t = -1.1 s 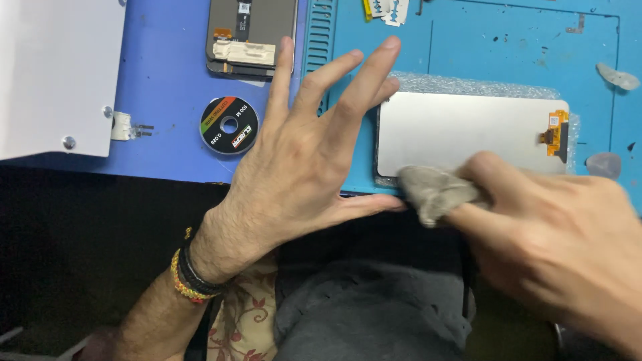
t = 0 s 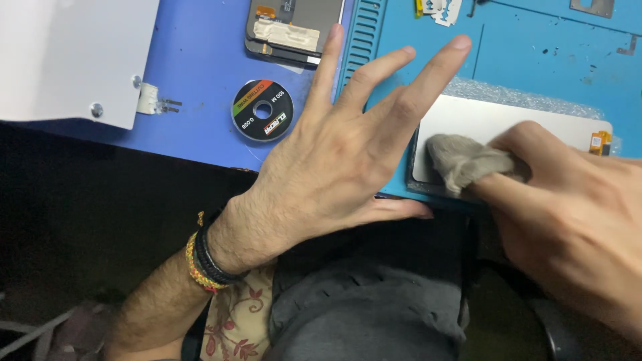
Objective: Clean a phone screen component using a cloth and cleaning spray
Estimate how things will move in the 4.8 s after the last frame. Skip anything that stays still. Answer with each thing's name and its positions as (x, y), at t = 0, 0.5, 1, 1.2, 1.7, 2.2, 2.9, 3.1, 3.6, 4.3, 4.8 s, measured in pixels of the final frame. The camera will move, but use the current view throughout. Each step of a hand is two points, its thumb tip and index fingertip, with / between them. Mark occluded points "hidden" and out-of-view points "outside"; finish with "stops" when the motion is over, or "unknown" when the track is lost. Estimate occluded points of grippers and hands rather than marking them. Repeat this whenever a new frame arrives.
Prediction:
grey cleaning cloth: (467, 163) (443, 178) (578, 262) (566, 220) (450, 182) (459, 175) (517, 165) (538, 167) (564, 209) outside outside
silver-backed phone screen panel with orange connector: (507, 138) (507, 138) (507, 138) (507, 138) (507, 138) (507, 138) (507, 138) (507, 138) (507, 138) (507, 138) (529, 158)
left hand: (421, 223)/(447, 70) (418, 219)/(450, 75) (459, 208)/(474, 71) (459, 195)/(480, 62) (434, 215)/(477, 77) (436, 216)/(463, 75) (460, 222)/(483, 68) (466, 221)/(491, 62) (461, 204)/(502, 59) (485, 182)/(506, 94) (607, 212)/outside
right hand: (514, 185)/(477, 182) (485, 224)/(457, 214) (574, 295)/(564, 270) (613, 248)/(554, 208) (499, 202)/(491, 210) (498, 203)/(479, 176) (534, 201)/(523, 155) (565, 200)/(552, 175) (612, 225)/(581, 217) outside outside

